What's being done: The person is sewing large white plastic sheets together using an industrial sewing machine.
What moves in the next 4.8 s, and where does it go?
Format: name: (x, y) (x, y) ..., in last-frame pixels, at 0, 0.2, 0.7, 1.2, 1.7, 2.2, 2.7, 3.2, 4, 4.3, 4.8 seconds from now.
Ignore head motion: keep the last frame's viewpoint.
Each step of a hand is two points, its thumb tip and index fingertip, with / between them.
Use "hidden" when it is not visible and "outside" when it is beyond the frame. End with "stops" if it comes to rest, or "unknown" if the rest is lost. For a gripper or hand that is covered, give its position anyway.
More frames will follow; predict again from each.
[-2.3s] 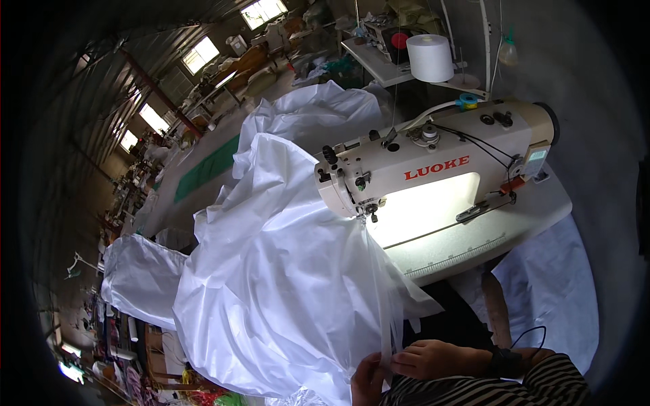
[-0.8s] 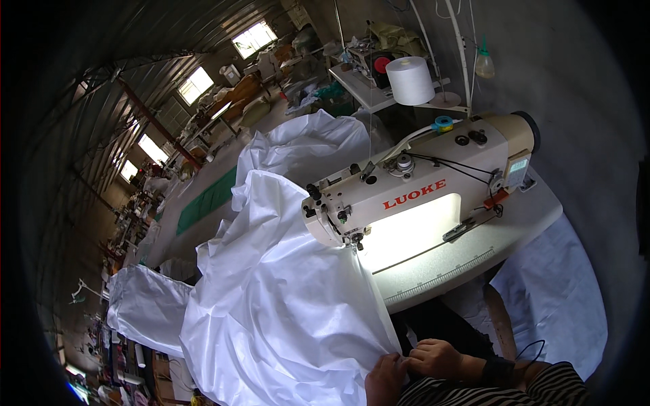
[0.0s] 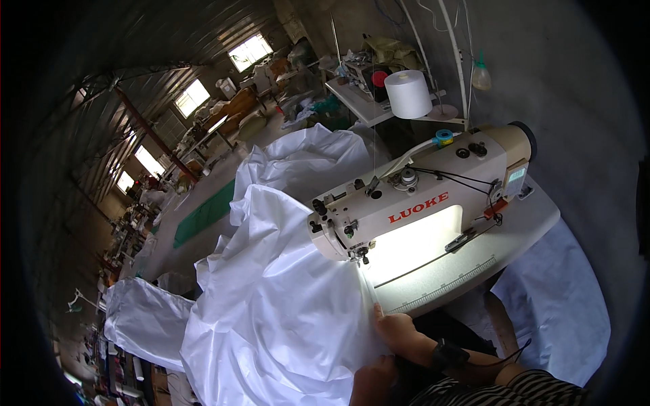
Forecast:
large white sewn plastic bag: (279, 304) (278, 307) (279, 297) (263, 331) (259, 318) (272, 308) stops
left hand: (392, 366)/(391, 363) (384, 349)/(381, 347) (327, 304)/(314, 290) (322, 287)/(311, 275) (366, 301)/(358, 289) (378, 328)/(376, 318) (377, 332)/(379, 325) (365, 330)/(366, 323) (366, 309)/(362, 308) (374, 307)/(373, 308) (390, 322)/(387, 317)
right hand: (383, 324)/(379, 303) (371, 308)/(368, 289) (381, 306)/(373, 289) (383, 287)/(376, 272) (385, 291)/(384, 281) (394, 301)/(390, 296) (375, 300)/(378, 289) (381, 315)/(381, 307) (375, 305)/(379, 299) (382, 305)/(385, 300) (386, 304)/(386, 298)

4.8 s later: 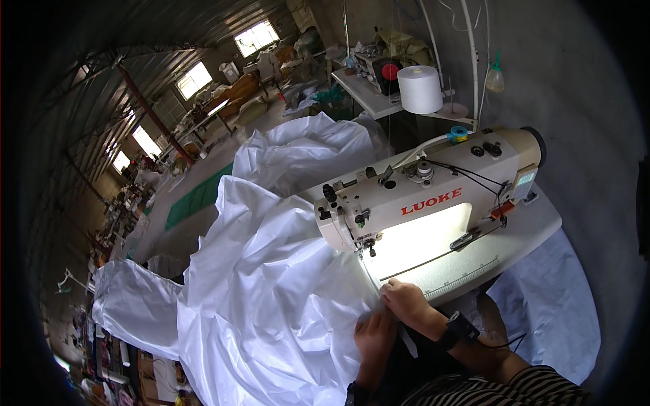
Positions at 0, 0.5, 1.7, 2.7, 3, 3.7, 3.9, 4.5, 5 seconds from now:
large white sewn plastic bag: (271, 299) (268, 296) (269, 291) (257, 296) (254, 303) (256, 307) (263, 314) (236, 344) (183, 299)
metal thread snips: (462, 241) (462, 241) (462, 241) (409, 292) (402, 282) (347, 277) (355, 279) (406, 267) (440, 256)
left hand: (389, 317)/(387, 312) (368, 309)/(369, 300) (358, 282)/(360, 271) (325, 288)/(322, 276) (320, 306)/(317, 294) (296, 336)/(287, 323) (228, 383)/(204, 390) (257, 401)/(263, 395) outside
right hand: (386, 298)/(386, 292) (377, 292)/(375, 287) (396, 247)/(397, 243) (413, 291)/(409, 287) (411, 291)/(414, 284) (357, 282)/(363, 274) (359, 283)/(365, 274) (346, 358)/(345, 355) (444, 258)/(449, 263)

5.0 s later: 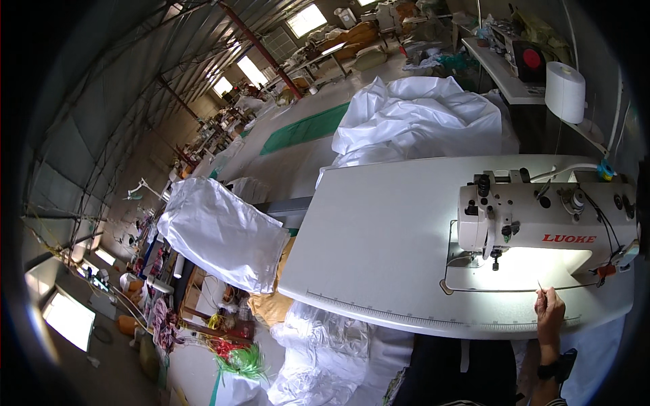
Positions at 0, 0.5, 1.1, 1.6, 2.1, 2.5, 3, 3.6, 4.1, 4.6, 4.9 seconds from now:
large white sewn plastic bag: (261, 230) (221, 163) (399, 108) stops
metal thread snips: (541, 290) (548, 303) (546, 303) (548, 306) (550, 309) (549, 306) (546, 297) (555, 286) (561, 291) (550, 292) (550, 292)
long white woven plastic sheet: hidden hidden hidden hidden hidden hidden hidden (359, 385) (358, 398) (364, 385) (374, 364)
left hand: (226, 384)/(229, 381) (296, 128)/(304, 110) (328, 253)/(324, 239) (327, 267)/(322, 253) (325, 267)/(321, 253) (325, 267)/(321, 253) (323, 268)/(319, 253) (400, 336)/(399, 334) (400, 336)/(399, 334) (388, 345)/(388, 342) (368, 350)/(369, 346)
right hand: (542, 292)/(543, 298) (545, 302)/(547, 305) (543, 300)/(548, 303) (542, 304)/(549, 308) (547, 304)/(548, 308) (545, 304)/(549, 309) (544, 296)/(549, 295) (560, 287)/(561, 279) (567, 293)/(565, 289) (482, 353)/(484, 349) (395, 347)/(397, 350)

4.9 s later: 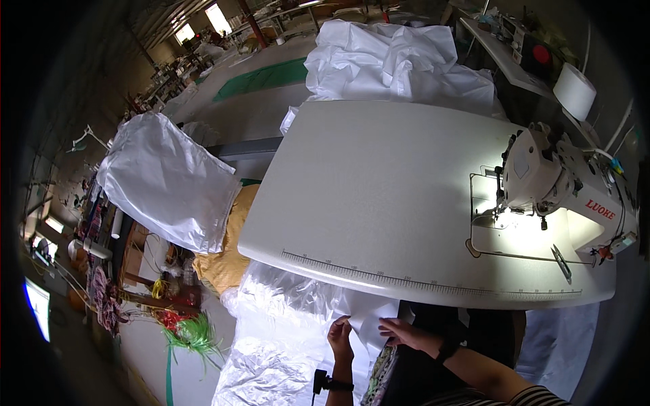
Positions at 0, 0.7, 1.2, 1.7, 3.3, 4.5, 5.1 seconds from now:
long white woven plastic sheet: (355, 340) (358, 324) (380, 337) (384, 351) (444, 355) (437, 226) (408, 222)
left hand: (349, 324)/(349, 319) (326, 290)/(321, 286) (343, 321)/(349, 312) (333, 367)/(333, 366) (335, 215)/(331, 210) (410, 176)/(409, 142) (340, 176)/(329, 161)
right hand: (383, 321)/(381, 323) (427, 312)/(413, 312) (434, 357)/(430, 344) (474, 340)/(451, 339) (512, 375)/(522, 335) (440, 246)/(448, 214) (430, 208)/(440, 182)

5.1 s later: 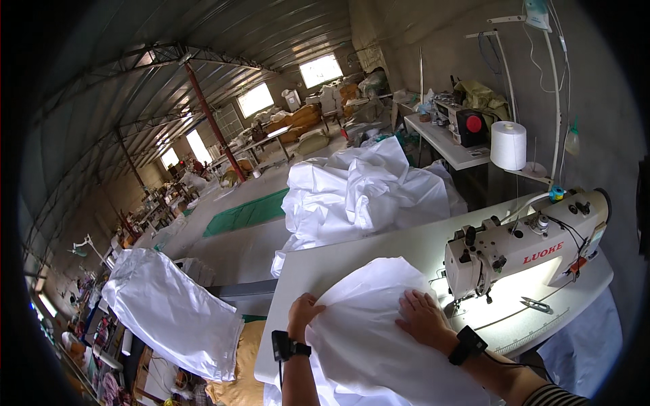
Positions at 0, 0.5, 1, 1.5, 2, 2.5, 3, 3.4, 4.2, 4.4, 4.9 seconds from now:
long white woven plastic sheet: (381, 335) (390, 346) (377, 361) (398, 358) (385, 356) (382, 360) (381, 356) (388, 356) stops
left hand: (326, 311)/(315, 300) (346, 321)/(340, 304) (303, 369)/(286, 360) (388, 380)/(390, 374) (319, 378)/(300, 378) (316, 383)/(296, 380) (281, 370)/(272, 365) (319, 378)/(308, 376) (331, 387)/(334, 386) (337, 386)/(339, 385) (325, 386)/(327, 387)
right hand: (399, 318)/(403, 296) (398, 288)/(403, 269) (359, 324)/(353, 308) (379, 310)/(371, 296) (382, 316)/(371, 300) (379, 319)/(375, 299) (379, 320)/(377, 299) (382, 323)/(377, 302) (379, 318)/(376, 297) (384, 315)/(378, 296) (384, 315)/(374, 297)

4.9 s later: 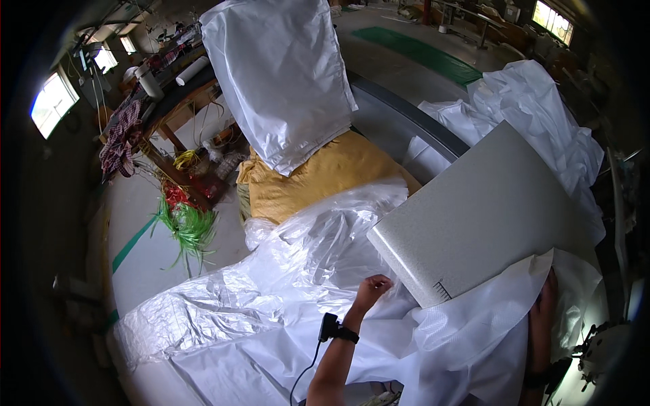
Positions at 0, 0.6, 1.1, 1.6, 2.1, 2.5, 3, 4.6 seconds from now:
long white woven plastic sheet: (485, 335) (484, 334) (485, 323) (482, 330) (484, 341) (497, 353) (492, 345) (502, 346)
clear plastic liner: (289, 276) (282, 284) (280, 289) (269, 316) (259, 331) (249, 330) (236, 336) (248, 347)
left hand: (383, 280)/(384, 281) (404, 298)/(405, 297) (330, 274)/(329, 276) (290, 270)/(288, 262) (239, 237)/(240, 243) (192, 285)/(198, 294) (206, 333)/(209, 329) outside
right hand: (531, 295)/(543, 270) (531, 293)/(541, 270) (526, 288)/(536, 267) (523, 283)/(533, 265) (526, 294)/(538, 272) (517, 332)/(531, 311) (544, 319)/(554, 303) (332, 372)/(341, 351)

